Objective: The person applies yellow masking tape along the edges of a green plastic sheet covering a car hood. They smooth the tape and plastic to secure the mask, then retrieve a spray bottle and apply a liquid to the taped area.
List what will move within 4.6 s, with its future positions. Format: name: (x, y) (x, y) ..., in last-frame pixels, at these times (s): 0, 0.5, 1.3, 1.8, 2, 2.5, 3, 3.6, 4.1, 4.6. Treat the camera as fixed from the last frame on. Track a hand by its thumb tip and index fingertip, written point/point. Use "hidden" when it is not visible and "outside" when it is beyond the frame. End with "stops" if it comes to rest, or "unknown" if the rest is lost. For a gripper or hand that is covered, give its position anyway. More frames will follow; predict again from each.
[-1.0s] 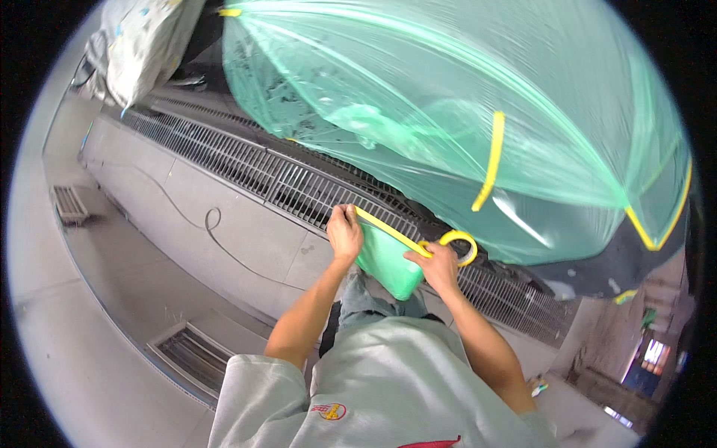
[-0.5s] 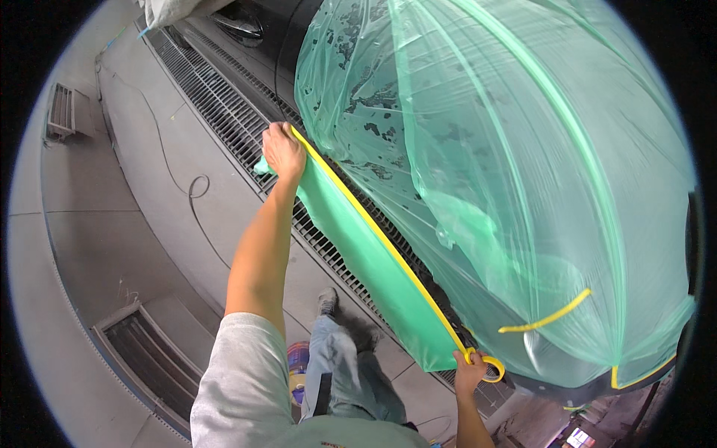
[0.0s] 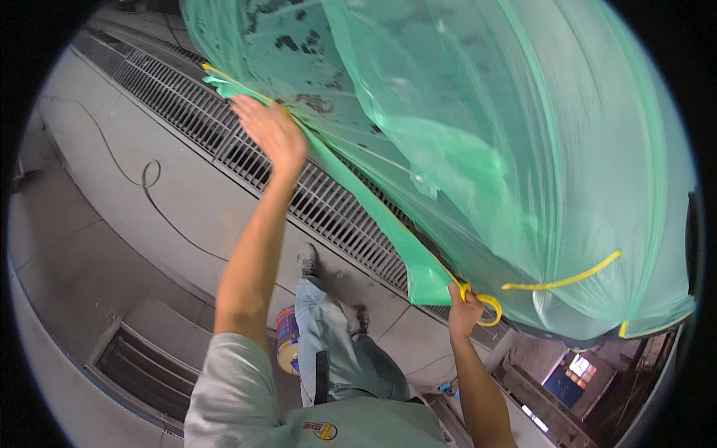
green masking film roll with yellow tape edge: (426, 278) (438, 295) (468, 315) (487, 300) (490, 306) (493, 309) (502, 329) (501, 328) (493, 326) (487, 320)
yellow masking tape roll: (486, 310) (486, 316) (503, 327) (520, 329) (528, 328) (531, 326) (528, 346) (520, 338) (507, 332) (496, 324)
left hand: (278, 107)/(241, 99) (421, 209)/(384, 179) (453, 243)/(433, 216) (479, 252)/(459, 225) (494, 271)/(476, 250) (506, 298)/(509, 295) (499, 305)/(514, 302) (495, 310)/(517, 314) (493, 314)/(515, 316) (490, 309)/(508, 315)
right hand: (451, 287)/(458, 302) (446, 300)/(459, 308) (476, 317)/(487, 322) (502, 314)/(509, 314) (508, 311)/(512, 312) (514, 307)/(518, 308) (516, 323)/(518, 328) (513, 321)/(512, 324) (504, 318)/(503, 318) (496, 310)/(491, 311)

